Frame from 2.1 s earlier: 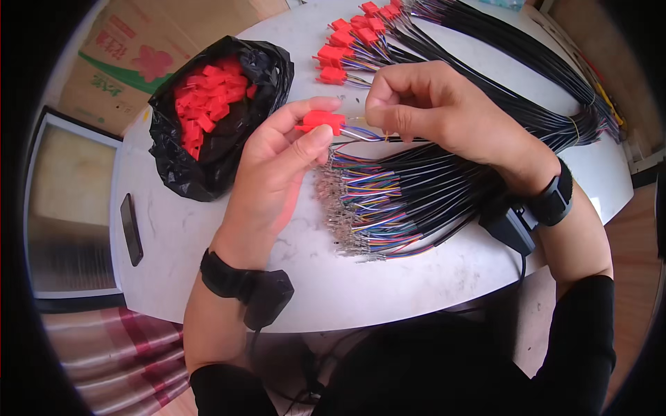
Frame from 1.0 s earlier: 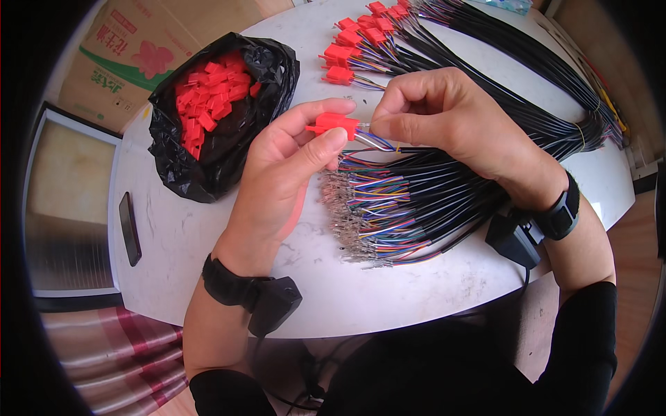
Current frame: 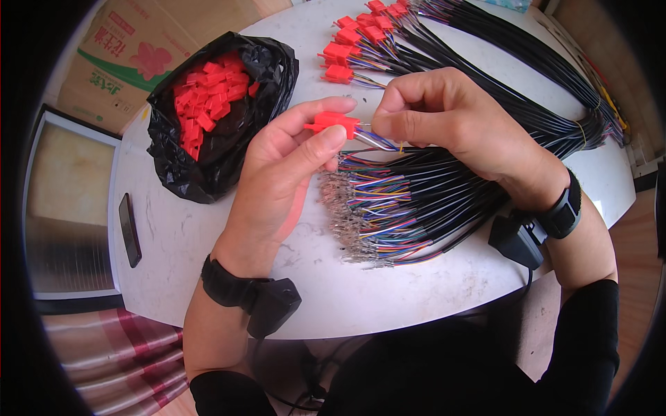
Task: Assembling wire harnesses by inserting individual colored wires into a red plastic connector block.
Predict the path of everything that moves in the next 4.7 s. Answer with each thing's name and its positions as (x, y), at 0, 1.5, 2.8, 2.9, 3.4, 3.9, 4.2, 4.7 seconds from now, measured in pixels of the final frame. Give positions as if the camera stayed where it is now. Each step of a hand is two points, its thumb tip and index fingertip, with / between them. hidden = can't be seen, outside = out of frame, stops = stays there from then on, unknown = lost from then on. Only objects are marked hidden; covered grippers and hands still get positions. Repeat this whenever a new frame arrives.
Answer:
red plastic connector block: (335, 125) (337, 105) (348, 83) (349, 83) (351, 83) (347, 99) (338, 108) (340, 141)
black cable with colored wires: (398, 149) (388, 123) (389, 122) (389, 122) (398, 129) (397, 137) (393, 144) (389, 161)
left hand: (338, 128)/(349, 103) (335, 117)/(340, 88) (346, 137)/(344, 137) (345, 137)/(343, 135) (345, 139)/(341, 125) (346, 139)/(343, 131) (342, 139)/(343, 132) (339, 143)/(347, 125)
right hand: (381, 127)/(385, 139) (373, 129)/(377, 138) (377, 125)/(369, 124) (376, 126)/(370, 124) (378, 111)/(369, 120) (375, 119)/(371, 139) (381, 130)/(362, 135) (367, 144)/(367, 146)

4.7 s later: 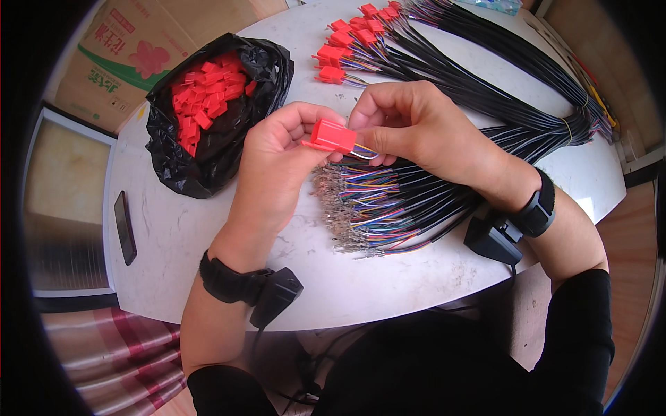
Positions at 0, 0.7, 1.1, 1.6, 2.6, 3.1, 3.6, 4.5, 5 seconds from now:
red plastic connector block: (333, 136) (336, 130) (328, 125) (335, 144) (333, 150) (323, 134) stops
black cable with colored wires: (379, 155) (379, 155) (388, 138) (387, 143) (386, 146) (389, 138) (391, 140) (381, 143) (375, 149)
left hand: (332, 138)/(340, 121) (334, 126)/(339, 118) (329, 114)/(323, 107) (334, 122)/(343, 117) (334, 123)/(339, 120) (340, 144)/(333, 116) (330, 150)/(328, 118) (326, 154)/(324, 119) (332, 154)/(328, 119)
right hand: (358, 139)/(358, 141) (356, 132)/(361, 139) (363, 104)/(365, 115) (358, 112)/(363, 125) (355, 124)/(361, 125) (366, 109)/(370, 113) (373, 112)/(387, 117) (381, 118)/(396, 114) (374, 124)/(387, 121)

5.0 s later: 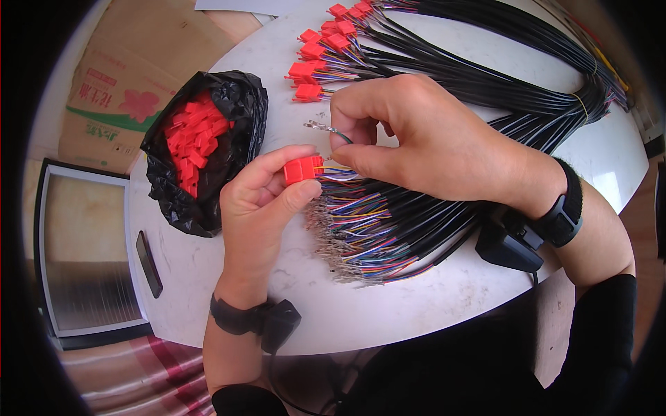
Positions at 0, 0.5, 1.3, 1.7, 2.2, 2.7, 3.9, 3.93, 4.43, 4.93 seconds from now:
red plastic connector block: (303, 170) (305, 167) (302, 164) (298, 164) (305, 168) (307, 167) (299, 170) (299, 171) (294, 177) (310, 189)
black cable with colored wires: (358, 173) (376, 172) (373, 170) (375, 168) (375, 176) (376, 175) (376, 173) (375, 173) (376, 178) (373, 184)
left hand: (314, 185)/(306, 147) (310, 179)/(307, 146) (311, 178)/(303, 144) (304, 174)/(298, 146) (312, 179)/(307, 148) (314, 178)/(310, 149) (306, 178)/(306, 149) (306, 178)/(308, 147) (310, 178)/(318, 154) (307, 164)/(316, 166)
right hand: (349, 148)/(364, 140) (349, 152)/(365, 154) (348, 157)/(362, 153) (344, 156)/(360, 154) (341, 162)/(352, 164) (342, 162)/(348, 167) (340, 124)/(341, 135) (340, 125)/(340, 136) (340, 146)/(328, 143) (337, 170)/(328, 160)

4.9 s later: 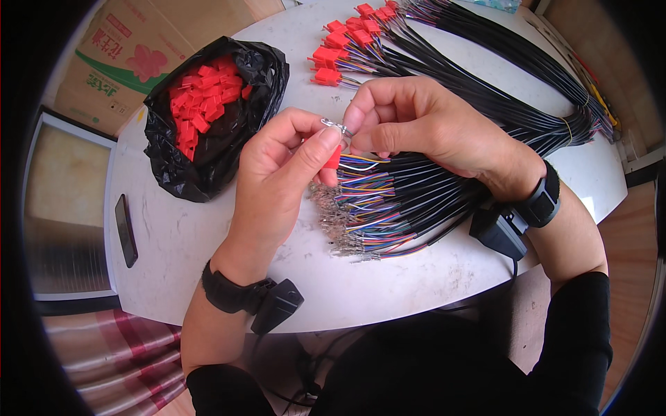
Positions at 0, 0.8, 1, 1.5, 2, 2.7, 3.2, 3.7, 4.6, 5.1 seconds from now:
red plastic connector block: (330, 157) (330, 161) (332, 160) (325, 156) (311, 146) (316, 143) (319, 140) (323, 136) stops
left hand: (333, 132)/(338, 138) (331, 134)/(333, 130) (334, 134)/(337, 131) (324, 129)/(331, 127) (322, 165)/(321, 128) (322, 160)/(318, 124) (330, 152)/(325, 118) (334, 148)/(331, 119) stops
right hand: (359, 143)/(350, 134) (354, 150)/(354, 145) (354, 148)/(356, 150) (352, 134)/(357, 137) (369, 131)/(380, 126) (383, 135)/(389, 127) (365, 137)/(376, 137) (366, 135)/(376, 138) (359, 134)/(370, 141) (357, 135)/(362, 138)

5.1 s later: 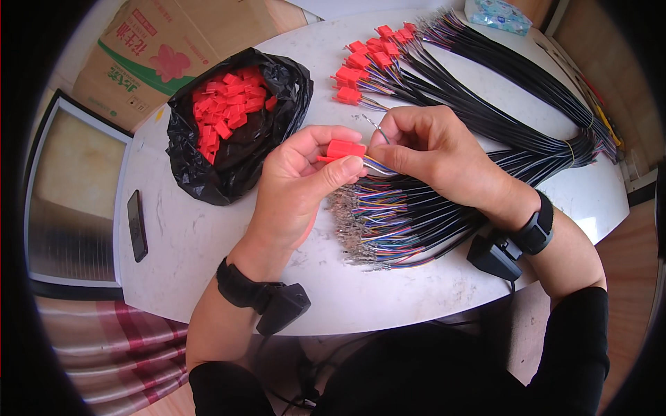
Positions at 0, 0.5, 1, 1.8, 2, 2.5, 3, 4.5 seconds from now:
black cable with colored wires: (398, 174) (402, 164) (400, 166) (399, 174) (397, 177) (383, 182) (387, 186) (391, 175)
left hand: (357, 162)/(355, 135) (350, 156)/(348, 132) (350, 157)/(348, 133) (355, 162)/(351, 134) (351, 163)/(350, 137) (339, 163)/(342, 134) (348, 164)/(348, 132) (342, 155)/(347, 127)
right hand: (376, 153)/(380, 157) (383, 132)/(385, 131) (386, 127)/(377, 136) (390, 151)/(397, 157) (392, 155)/(399, 156) (387, 151)/(399, 151) (382, 163)/(391, 161) (381, 158)/(389, 162)

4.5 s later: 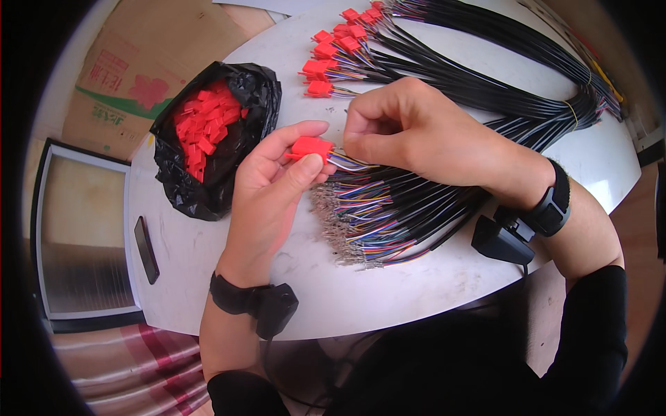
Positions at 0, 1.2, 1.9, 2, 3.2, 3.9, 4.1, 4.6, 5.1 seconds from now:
left hand: (313, 155)/(318, 124) (325, 162)/(328, 123) (318, 160)/(327, 127) (319, 162)/(327, 127) (323, 161)/(321, 124) (326, 165)/(330, 127) unknown

